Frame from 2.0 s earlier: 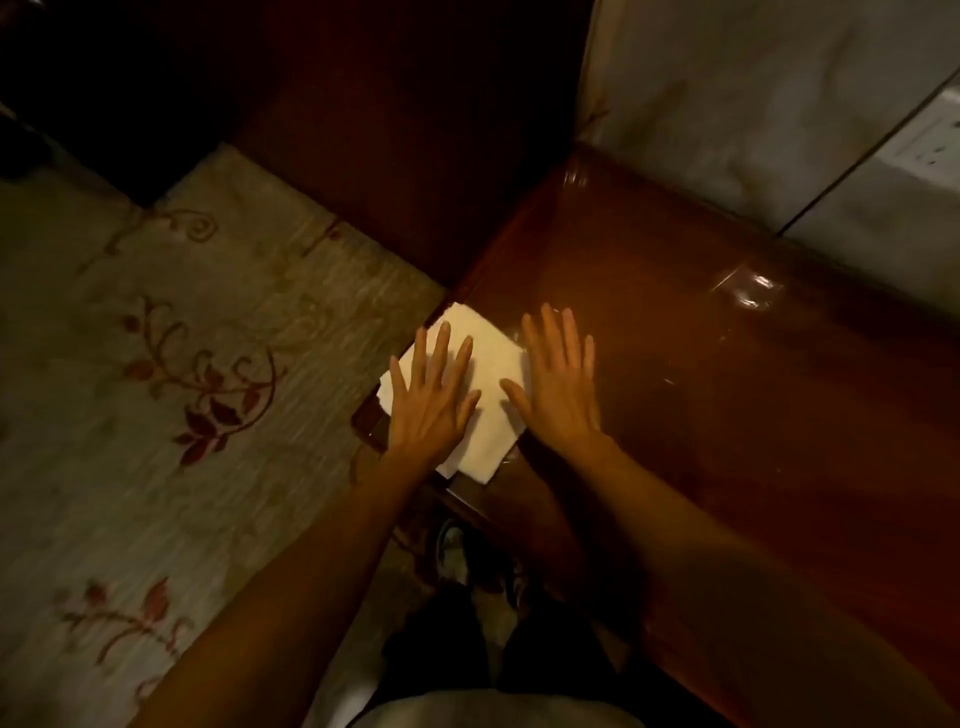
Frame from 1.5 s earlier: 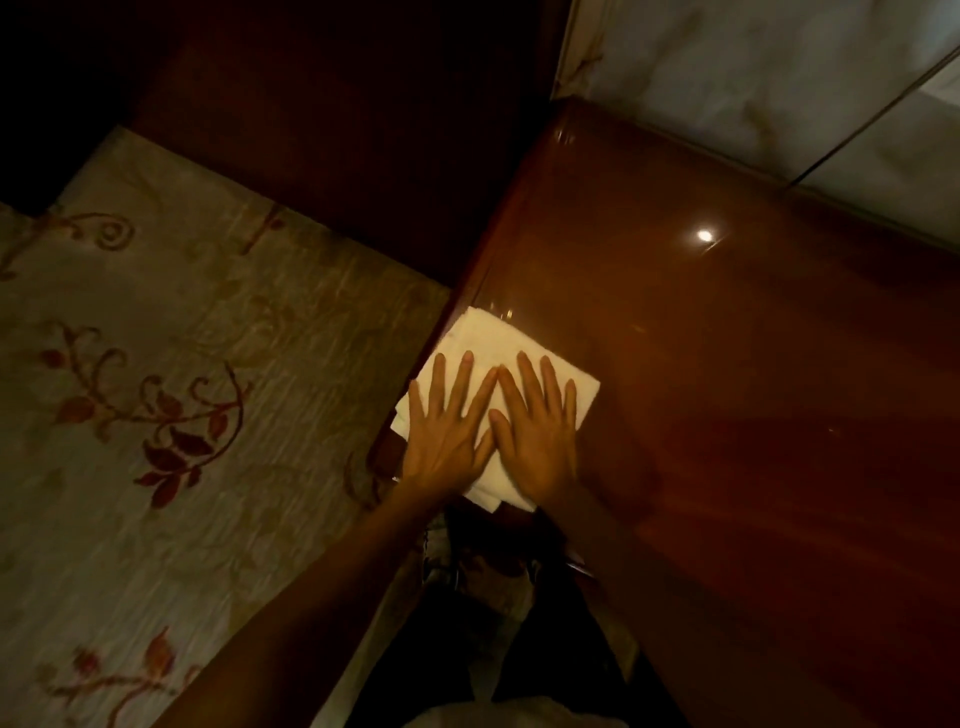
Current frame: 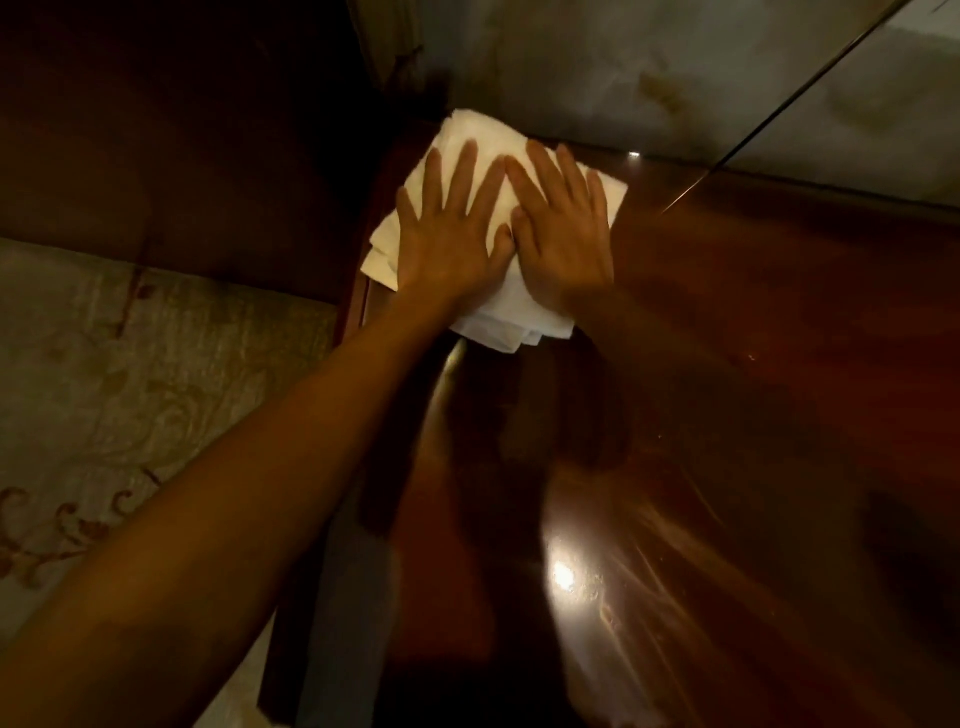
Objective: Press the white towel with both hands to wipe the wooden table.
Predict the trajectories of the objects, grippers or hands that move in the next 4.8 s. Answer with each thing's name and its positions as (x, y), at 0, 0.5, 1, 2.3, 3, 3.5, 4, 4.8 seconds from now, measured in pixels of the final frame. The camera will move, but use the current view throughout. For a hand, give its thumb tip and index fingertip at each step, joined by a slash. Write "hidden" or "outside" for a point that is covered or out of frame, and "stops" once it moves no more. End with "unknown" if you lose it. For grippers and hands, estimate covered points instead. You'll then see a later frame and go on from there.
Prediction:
folded white towel: (497, 230) (498, 209) (491, 250) (482, 353) (516, 290) (625, 278) (721, 279) (851, 282)
left hand: (507, 225)/(491, 157) (507, 199)/(489, 132) (493, 263)/(470, 195) (463, 353)/(454, 286) (520, 281)/(487, 217) (635, 268)/(610, 205) (730, 264)/(728, 199) (881, 269)/(887, 202)
right hand: (521, 208)/(517, 156) (517, 184)/(511, 130) (501, 249)/(501, 194) (472, 364)/(493, 301) (520, 289)/(521, 238) (638, 280)/(643, 226) (743, 282)/(749, 230) (890, 285)/(892, 240)

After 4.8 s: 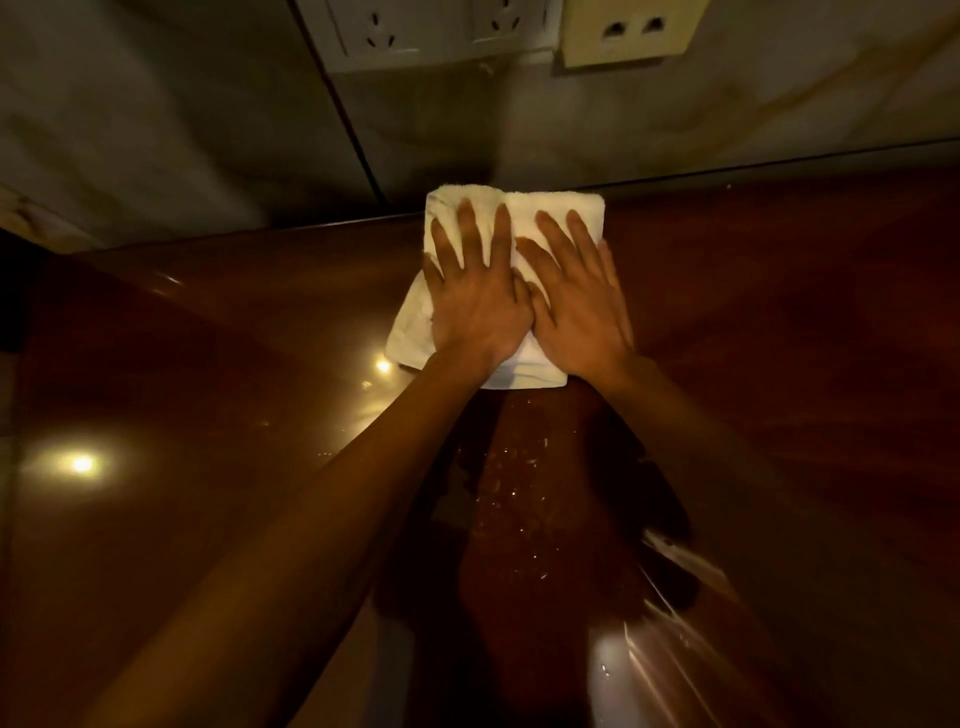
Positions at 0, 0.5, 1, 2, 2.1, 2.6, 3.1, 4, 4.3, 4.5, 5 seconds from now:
folded white towel: (502, 285) (613, 270) (737, 261) (805, 258) (803, 262) (817, 251) (919, 228) outside outside outside outside
left hand: (520, 266)/(495, 205) (643, 254)/(622, 188) (774, 250)/(765, 180) (767, 266)/(786, 202) (768, 265)/(787, 201) (784, 261)/(793, 200) (908, 229)/(910, 176) outside outside outside outside
right hand: (527, 280)/(523, 236) (644, 269)/(639, 224) (779, 264)/(772, 219) (778, 253)/(820, 203) (774, 253)/(813, 203) (790, 246)/(813, 198) (910, 224)/(925, 176) outside outside outside outside

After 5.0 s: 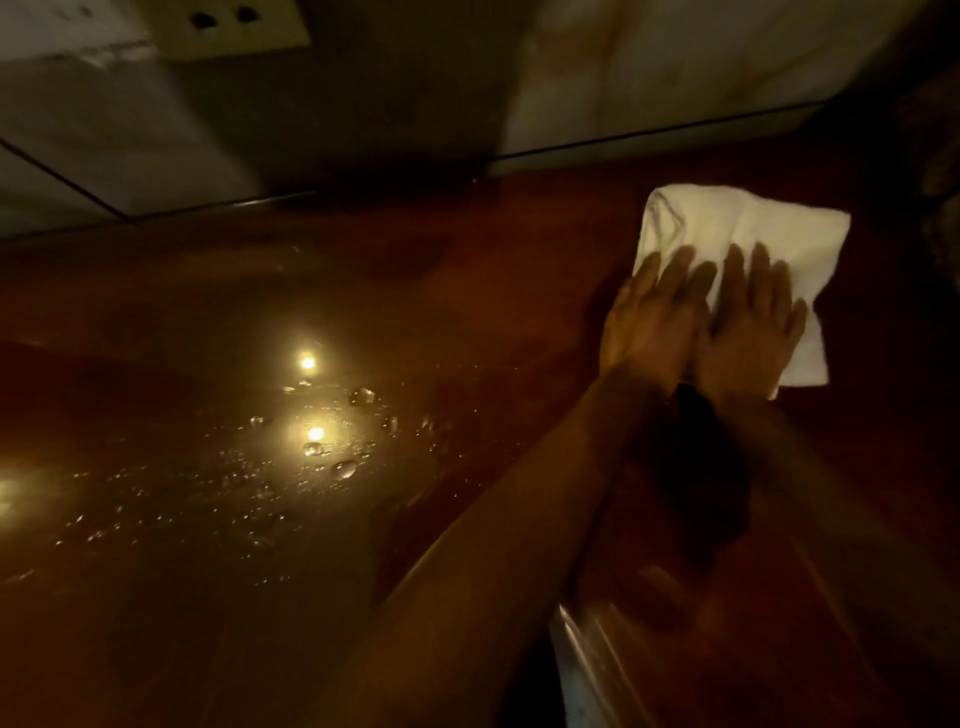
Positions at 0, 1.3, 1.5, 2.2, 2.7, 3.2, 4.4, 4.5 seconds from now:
folded white towel: (735, 285) (495, 357) (495, 355) (610, 376) (748, 387) (865, 365) (787, 537) (780, 543)
left hand: (697, 311)/(704, 259) (449, 408)/(455, 332) (465, 373)/(458, 302) (608, 374)/(609, 311) (759, 381)/(770, 325) (901, 368)/(924, 311) (775, 541)/(825, 499) (764, 550)/(811, 505)
right hand: (700, 295)/(743, 246) (480, 353)/(499, 308) (488, 331)/(500, 266) (646, 358)/(638, 309) (796, 379)/(799, 334) (948, 369)/(950, 327) (803, 554)/(851, 521) (792, 559)/(837, 524)

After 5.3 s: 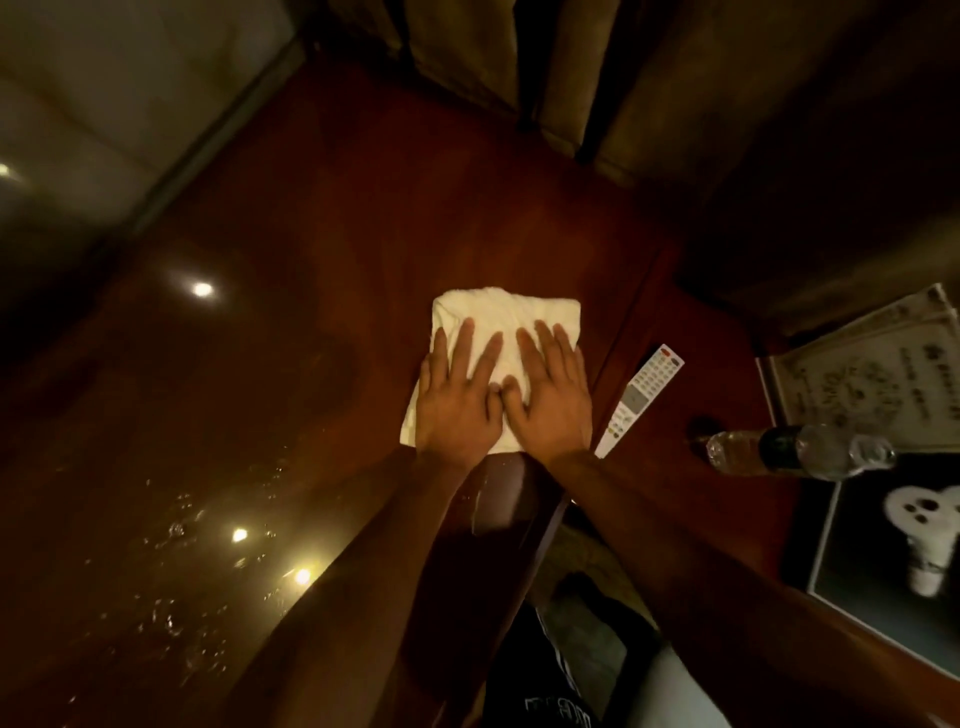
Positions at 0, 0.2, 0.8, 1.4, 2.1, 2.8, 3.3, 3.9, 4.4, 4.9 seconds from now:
folded white towel: (499, 371) (508, 424) (544, 370) (600, 249) (609, 215) (513, 362) (430, 511) (388, 447) (296, 330) (225, 257)
left hand: (491, 387)/(491, 340) (502, 440)/(503, 391) (544, 374)/(545, 328) (606, 250)/(601, 205) (617, 221)/(612, 183) (515, 376)/(504, 326) (433, 530)/(410, 476) (376, 469)/(360, 416) (290, 347)/(269, 305) (214, 271)/(192, 235)
right hand: (512, 376)/(524, 333) (522, 431)/(538, 387) (563, 368)/(571, 330) (621, 247)/(627, 211) (624, 212)/(642, 183) (515, 364)/(540, 320) (429, 523)/(456, 458) (381, 450)/(392, 392) (291, 333)/(294, 282) (222, 260)/(214, 209)

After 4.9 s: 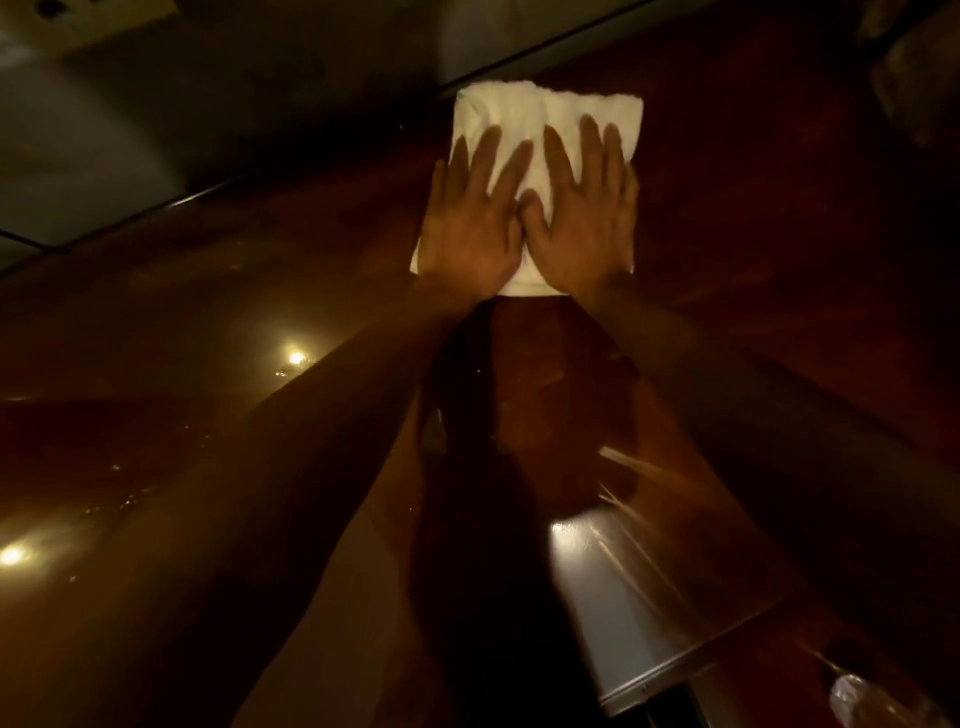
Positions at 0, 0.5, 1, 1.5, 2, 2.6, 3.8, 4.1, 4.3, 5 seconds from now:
folded white towel: (533, 191) (520, 164) (485, 301) (459, 479) (428, 641) (406, 664) (276, 242) (266, 254) (268, 310) (281, 619)
left hand: (517, 203)/(518, 147) (501, 179)/(499, 115) (466, 334)/(462, 268) (437, 515)/(431, 450) (407, 687)/(405, 616) (387, 674)/(376, 600) (249, 230)/(216, 180) (235, 259)/(212, 204) (239, 327)/(217, 271) (259, 650)/(239, 591)
right hand: (529, 193)/(557, 129) (517, 168)/(542, 109) (481, 323)/(507, 259) (456, 505)/(484, 433) (425, 672)/(455, 591) (407, 664)/(422, 588) (265, 233)/(260, 171) (261, 270)/(262, 201) (270, 336)/(270, 267) (280, 653)/(298, 576)

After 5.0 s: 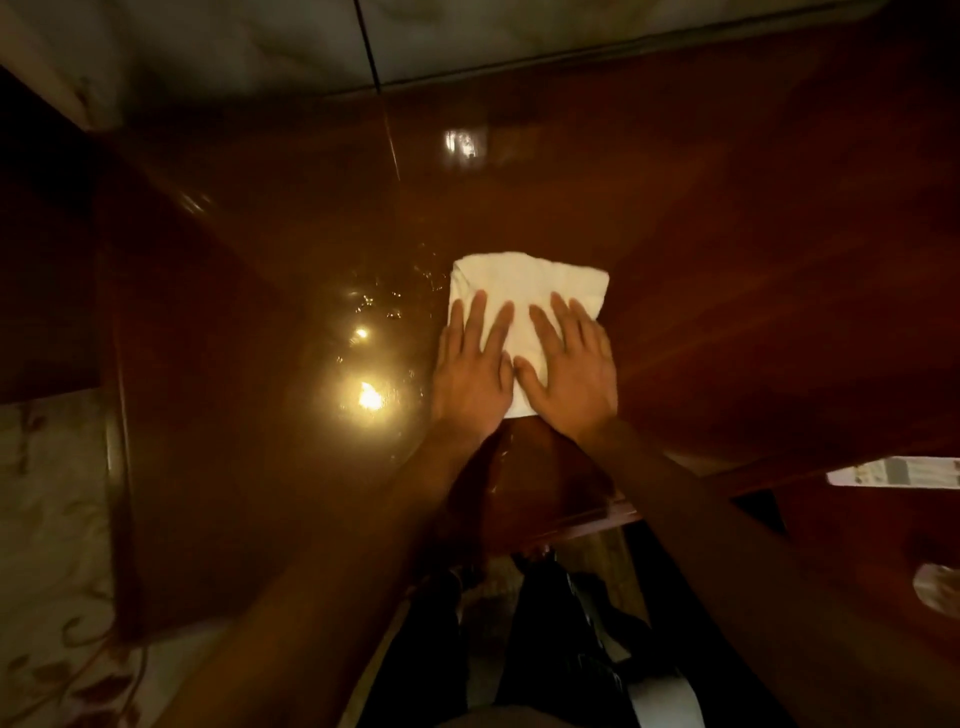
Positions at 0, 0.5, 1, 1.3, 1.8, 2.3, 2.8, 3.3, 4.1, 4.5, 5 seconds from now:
folded white towel: (525, 335) (529, 458) (526, 460) (497, 387) (446, 244) (409, 136) (398, 144) (376, 209) (382, 427) (457, 503) (386, 480)
left hand: (504, 355)/(503, 305) (519, 487)/(498, 438) (513, 456)/(487, 411) (478, 378)/(456, 337) (431, 224)/(411, 195) (382, 122)/(371, 86) (359, 127)/(360, 89) (347, 205)/(338, 159) (362, 444)/(332, 402) (443, 518)/(405, 504) (361, 490)/(313, 471)
right hand: (521, 358)/(538, 312) (525, 491)/(539, 433) (515, 457)/(519, 398) (486, 381)/(483, 332) (438, 239)/(440, 193) (398, 121)/(402, 85) (384, 137)/(395, 99) (362, 214)/(372, 172) (380, 448)/(371, 393) (466, 527)/(434, 473) (380, 494)/(347, 442)

